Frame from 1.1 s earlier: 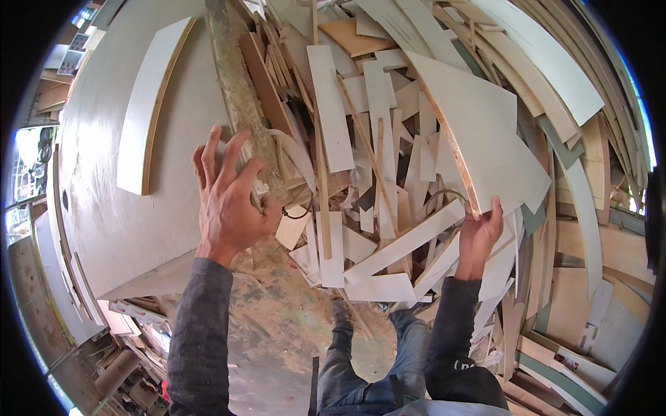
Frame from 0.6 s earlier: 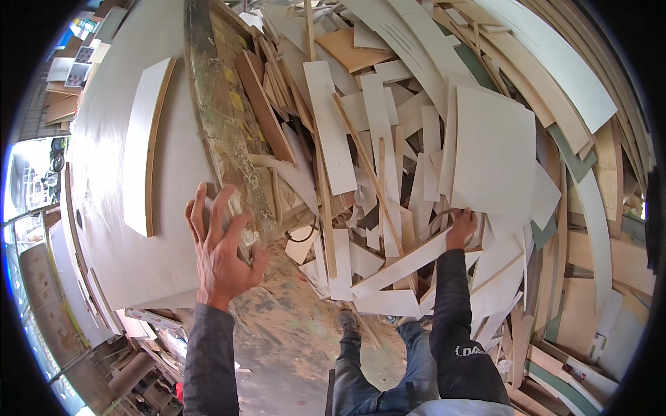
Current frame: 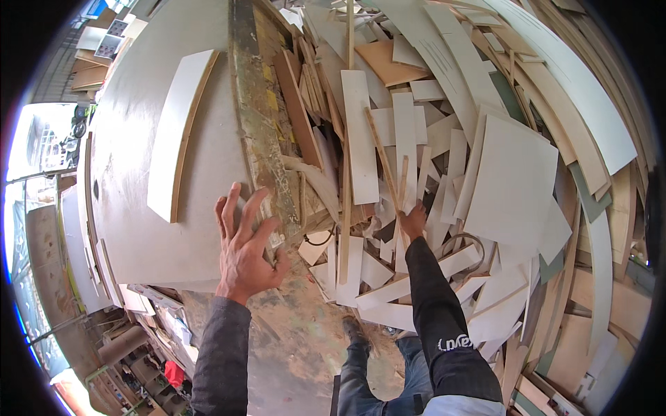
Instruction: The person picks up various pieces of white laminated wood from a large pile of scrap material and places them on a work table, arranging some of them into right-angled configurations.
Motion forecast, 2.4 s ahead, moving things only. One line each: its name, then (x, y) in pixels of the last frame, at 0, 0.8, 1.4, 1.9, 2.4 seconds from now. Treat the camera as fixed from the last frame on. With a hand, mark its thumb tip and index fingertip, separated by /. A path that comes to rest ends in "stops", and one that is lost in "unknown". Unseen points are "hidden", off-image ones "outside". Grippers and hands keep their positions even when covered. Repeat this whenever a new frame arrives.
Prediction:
long narrow white laminated strip: (406, 172) (456, 158) stops
left hand: (274, 250)/(273, 230) (275, 249)/(270, 231) (303, 240)/(295, 211) (238, 286)/(251, 265) (229, 336)/(232, 335)
right hand: (399, 212)/(420, 199) (459, 185)/(460, 179) (296, 246)/(283, 229) (289, 239)/(283, 221) (239, 276)/(237, 257)

